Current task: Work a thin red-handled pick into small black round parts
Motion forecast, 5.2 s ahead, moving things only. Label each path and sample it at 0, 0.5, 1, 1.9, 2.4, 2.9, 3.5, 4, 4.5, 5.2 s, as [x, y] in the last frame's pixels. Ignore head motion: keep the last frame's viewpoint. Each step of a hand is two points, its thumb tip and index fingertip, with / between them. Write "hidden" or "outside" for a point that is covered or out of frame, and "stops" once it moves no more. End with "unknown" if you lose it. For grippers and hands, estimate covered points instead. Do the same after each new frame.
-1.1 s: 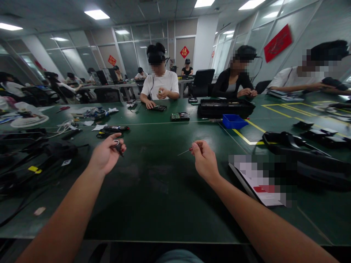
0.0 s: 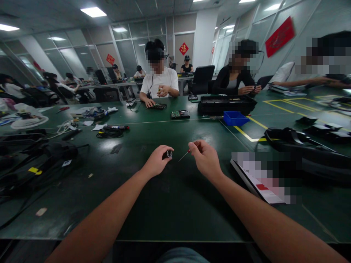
thin red-handled pick: [186, 153] [185, 148] [181, 151] [185, 149] [191, 150] [188, 150] [192, 143] stops
black piece with round silver-rimmed end: [168, 154] [170, 153] [169, 153] [170, 154] [173, 156] [175, 156] [166, 145] [179, 157] [177, 154] [84, 152]
left hand: [170, 158]/[174, 151] [173, 157]/[176, 148] [172, 157]/[175, 148] [174, 158]/[176, 149] [176, 160]/[179, 151] [178, 160]/[180, 151] [172, 148]/[172, 142] [185, 160]/[188, 160] [183, 157]/[183, 156] [88, 148]/[90, 144]
right hand: [190, 142]/[190, 148] [190, 143]/[188, 144] [185, 147]/[189, 154] [190, 144]/[189, 144] [199, 139]/[196, 144] [194, 142]/[192, 146] [198, 139]/[195, 140] stops

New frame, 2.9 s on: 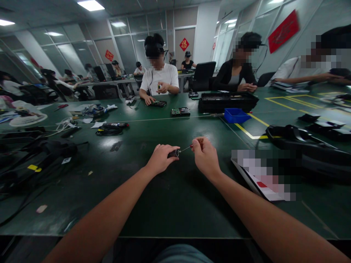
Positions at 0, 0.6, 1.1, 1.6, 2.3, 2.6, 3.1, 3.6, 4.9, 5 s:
thin red-handled pick: [188, 148] [191, 140] [191, 140] [192, 140] [191, 141] stops
black piece with round silver-rimmed end: [174, 153] [166, 143] [179, 155] [176, 151] [82, 150] [45, 163] [40, 167] [34, 171] [155, 144] [164, 144]
left hand: [178, 158]/[180, 149] [171, 145]/[171, 139] [184, 157]/[187, 157] [183, 154]/[183, 154] [86, 145]/[89, 142] [49, 160]/[47, 157] unknown
right hand: [194, 140]/[191, 144] [198, 136]/[195, 137] [198, 137]/[195, 136] [198, 137]/[195, 137] [196, 137]/[193, 138] [196, 138]/[193, 138] [195, 138]/[193, 139] stops

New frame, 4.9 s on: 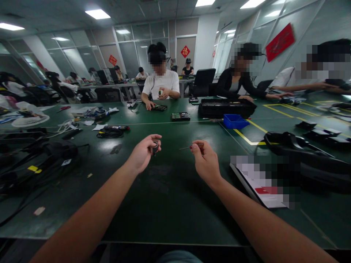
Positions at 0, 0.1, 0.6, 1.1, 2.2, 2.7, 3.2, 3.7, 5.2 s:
thin red-handled pick: [189, 148] [188, 148] [185, 157] [184, 151] [185, 151] [191, 152] [187, 152] [191, 147] [192, 145]
black piece with round silver-rimmed end: [155, 148] [164, 148] [170, 157] [169, 155] [170, 156] [174, 159] [174, 156] [168, 150] [63, 163]
left hand: [156, 147]/[160, 138] [168, 153]/[171, 142] [173, 162]/[175, 152] [173, 160]/[175, 150] [173, 160]/[176, 151] [177, 162]/[181, 153] [177, 162]/[180, 152] [173, 154]/[173, 146] [67, 157]/[70, 156]
right hand: [194, 144]/[191, 144] [192, 145]/[190, 144] [190, 146]/[189, 151] [189, 146]/[187, 148] [191, 146]/[190, 146] [199, 141]/[196, 147] [191, 145]/[189, 148] [199, 142]/[196, 144] [201, 143]/[197, 143]

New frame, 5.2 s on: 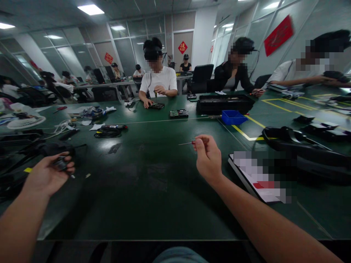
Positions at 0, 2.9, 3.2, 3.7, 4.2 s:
thin red-handled pick: [190, 142] [187, 145] [188, 144] [188, 145] [185, 154]
black piece with round silver-rimmed end: [60, 164] [47, 168] [100, 150] [165, 147] [171, 156]
left hand: [64, 158]/[67, 157] [54, 162]/[49, 155] [101, 145]/[102, 137] [166, 149]/[171, 140] [173, 160]/[177, 153]
right hand: [198, 140]/[194, 140] [195, 141]/[192, 142] [196, 140]/[192, 141] [194, 141]/[191, 142] [187, 143]/[188, 149]

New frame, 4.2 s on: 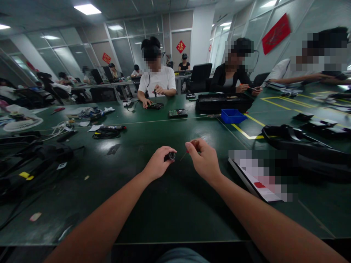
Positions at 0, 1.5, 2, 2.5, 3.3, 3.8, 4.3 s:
left hand: [173, 160]/[176, 153] [170, 155]/[172, 145] [172, 157]/[174, 147] [174, 157]/[178, 149] stops
right hand: [187, 142]/[188, 149] [183, 149]/[182, 149] [189, 144]/[188, 142] [197, 137]/[195, 143] [191, 142]/[189, 145] [188, 144]/[187, 146] [192, 141]/[190, 144]

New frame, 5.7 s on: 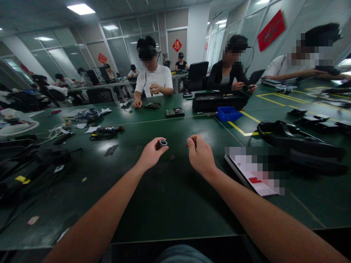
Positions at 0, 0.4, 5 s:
left hand: [167, 147]/[166, 140] [167, 146]/[165, 147] unknown

